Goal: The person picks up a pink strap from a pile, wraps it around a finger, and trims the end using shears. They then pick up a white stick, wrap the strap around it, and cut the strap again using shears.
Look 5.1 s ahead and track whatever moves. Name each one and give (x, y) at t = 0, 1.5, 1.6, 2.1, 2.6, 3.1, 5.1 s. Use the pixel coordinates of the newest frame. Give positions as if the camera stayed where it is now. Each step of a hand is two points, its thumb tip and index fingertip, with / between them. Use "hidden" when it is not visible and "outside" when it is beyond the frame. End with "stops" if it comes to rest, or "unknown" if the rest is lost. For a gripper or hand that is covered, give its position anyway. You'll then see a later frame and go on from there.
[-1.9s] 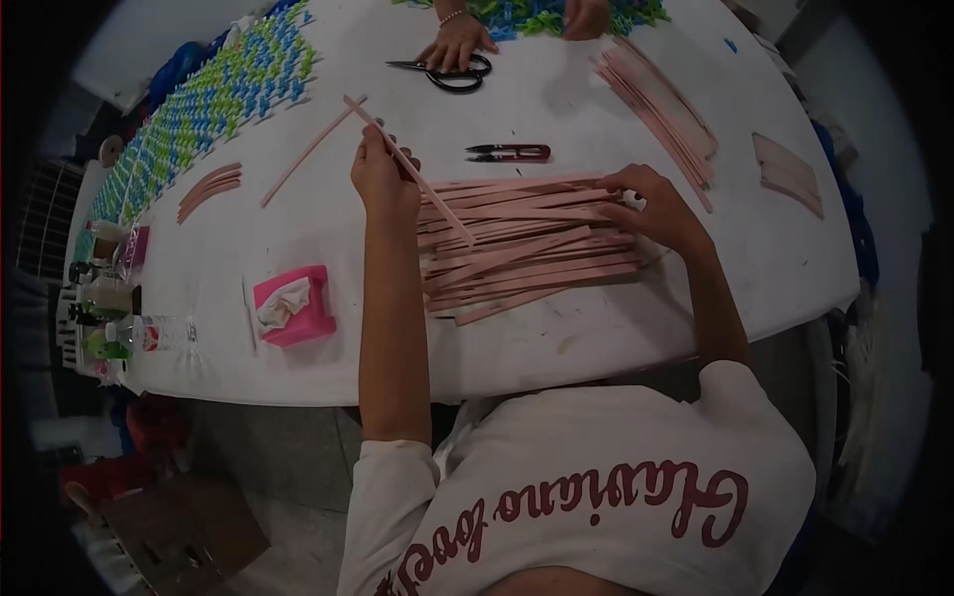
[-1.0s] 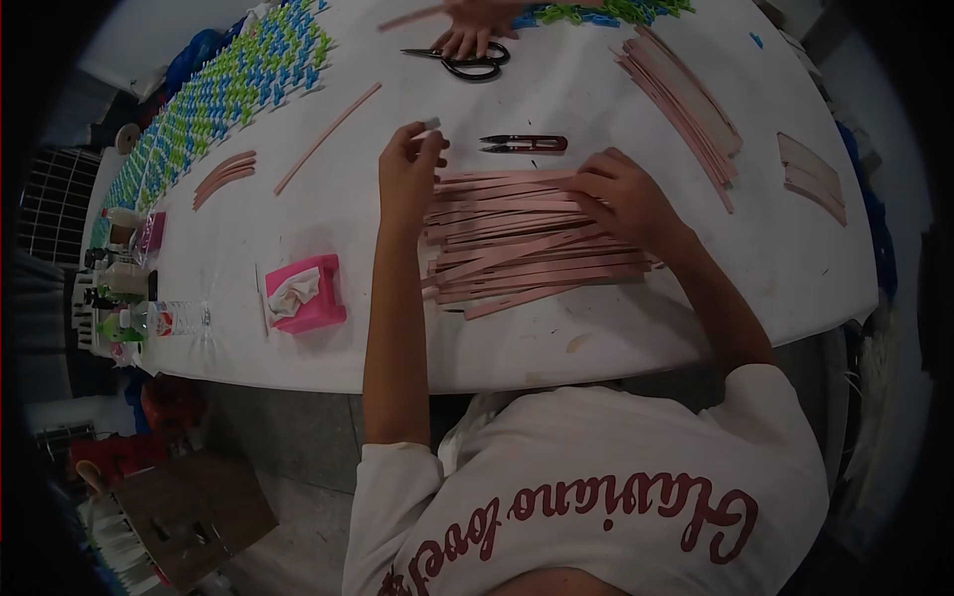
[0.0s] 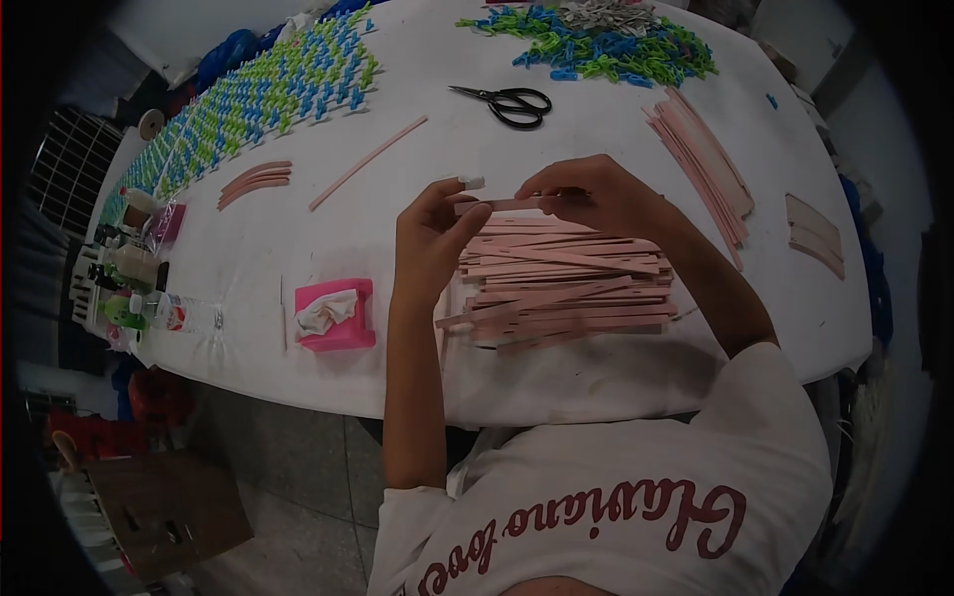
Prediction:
pink strap: (525, 201) (566, 204) (565, 207) (564, 232) stops
left hand: (486, 208)/(474, 187) (487, 234)/(474, 229) (487, 235)/(474, 229) (492, 240)/(485, 231) stops
right hand: (547, 205)/(527, 195) (555, 213)/(538, 203) (556, 214)/(539, 204) (548, 241)/(545, 241) (542, 237)/(543, 238) stops

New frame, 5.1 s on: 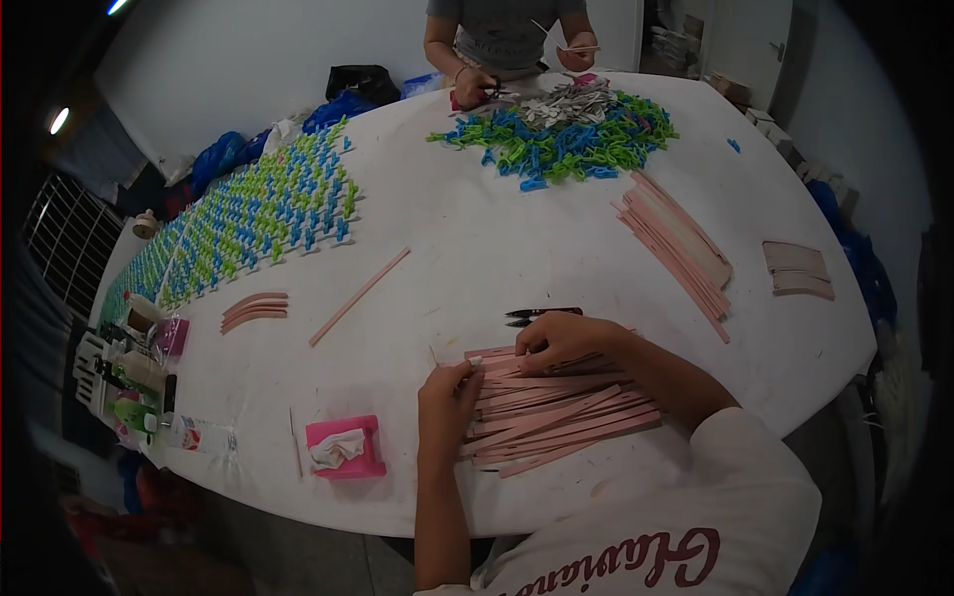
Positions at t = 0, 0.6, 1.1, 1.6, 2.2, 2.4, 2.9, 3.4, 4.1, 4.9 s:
pink strap: (559, 45) (559, 45) (559, 45) (555, 91) (430, 340) (467, 350) (439, 428) (431, 459) (527, 561) (456, 437)
left hand: (480, 376)/(471, 368) (480, 376)/(472, 367) (481, 376)/(473, 367) (480, 374)/(473, 365) (449, 366)/(445, 360) (374, 374)/(402, 359) (386, 427)/(390, 409) (395, 477)/(383, 449) (433, 510)/(480, 464) (459, 447)/(462, 426)
right hand: (526, 367)/(528, 362) (546, 312)/(540, 300) (609, 86)/(618, 65) (609, 101)/(615, 98) (608, 209)/(601, 203) (593, 255)/(587, 251) (555, 371)/(512, 359) (544, 411)/(508, 404) (576, 458)/(550, 473) (482, 224)/(476, 205)

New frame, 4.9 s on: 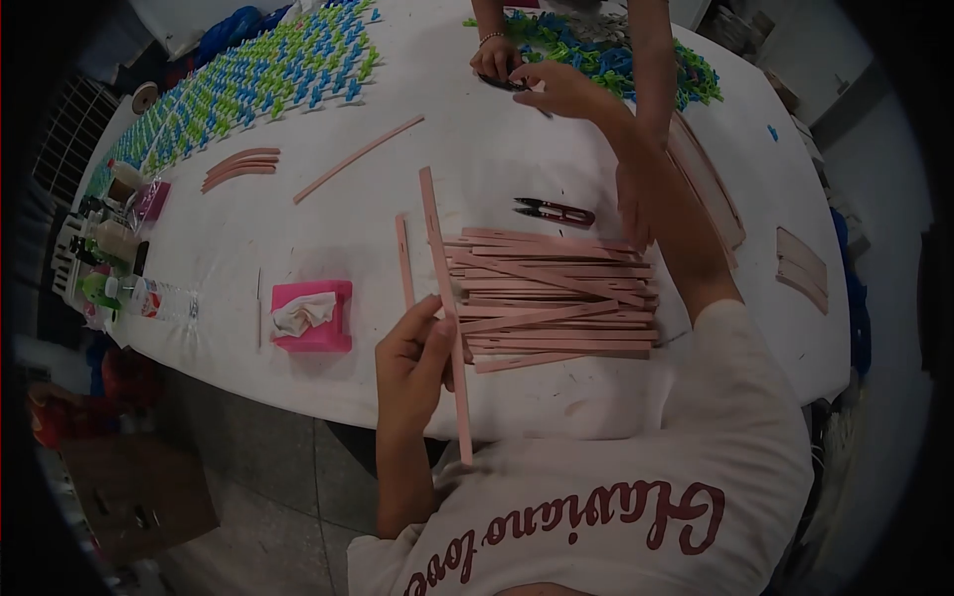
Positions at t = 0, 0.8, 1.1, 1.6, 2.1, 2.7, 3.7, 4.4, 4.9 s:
pink strap: (449, 310) (430, 303) (417, 288) (434, 250) (526, 316) (542, 282) (532, 282) stops
left hand: (450, 322)/(456, 299) (422, 298)/(417, 285) (406, 281)/(401, 269) (439, 256)/(424, 245) (519, 316)/(508, 313) (502, 300)/(485, 307) unknown
right hand: (516, 101)/(513, 83) (493, 86)/(513, 73) (458, 173)/(457, 152) (527, 320)/(506, 285) (611, 303)/(610, 291) (636, 274)/(639, 269) (631, 271)/(629, 268) stops

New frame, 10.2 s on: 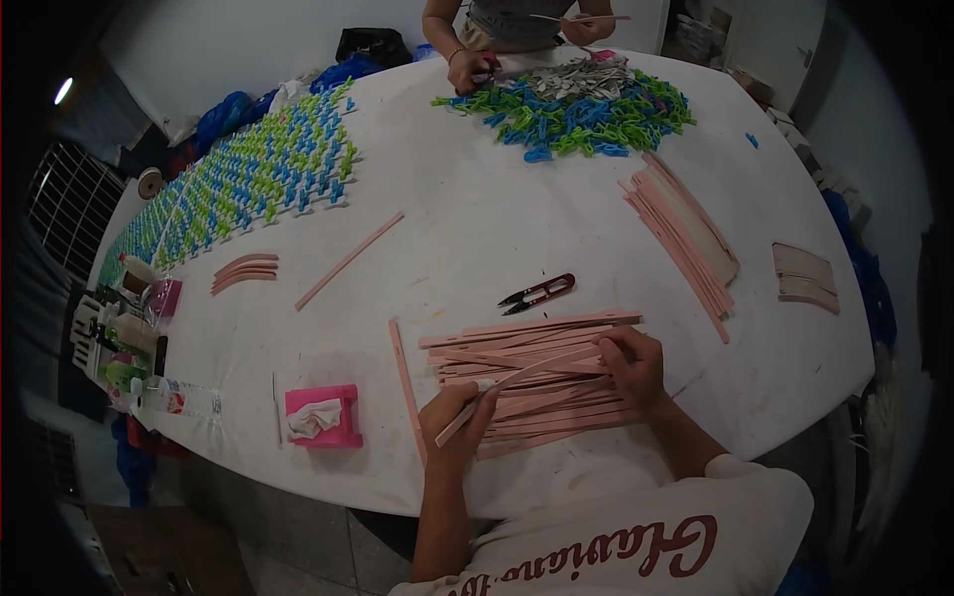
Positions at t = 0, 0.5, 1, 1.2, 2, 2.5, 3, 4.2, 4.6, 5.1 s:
pink strap: (516, 372) (516, 373) (516, 373) (509, 378) (530, 352) (521, 353) stops
left hand: (490, 392)/(478, 393) (490, 392)/(477, 395) (489, 393)/(475, 392) (479, 390)/(468, 389) (452, 381)/(451, 376) stops
right hand: (605, 341)/(600, 340) (605, 340)/(600, 340) (606, 340)/(600, 340) (604, 345)/(602, 341) (632, 325)/(626, 320) (615, 328)/(609, 327) stops

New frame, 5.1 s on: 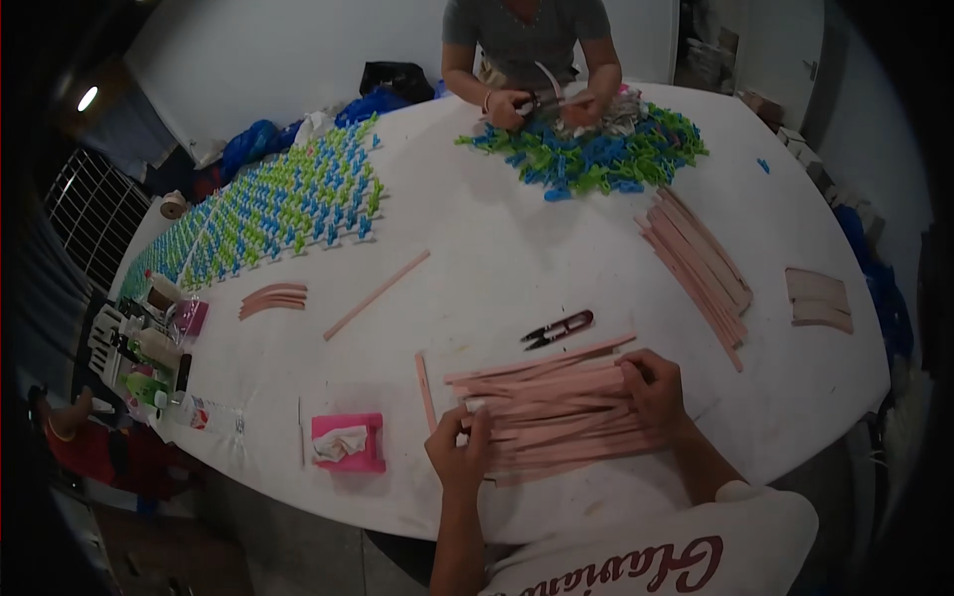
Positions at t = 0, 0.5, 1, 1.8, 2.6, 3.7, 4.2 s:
pink strap: (556, 85) (556, 85) (556, 85) (556, 85) (556, 85) (516, 350) (529, 325)
right hand: (626, 365)/(622, 366) (626, 365)/(622, 364) (626, 365)/(621, 364) (626, 366)/(621, 365) (623, 365)/(619, 365) (588, 331)/(593, 318) (615, 299)/(612, 294)

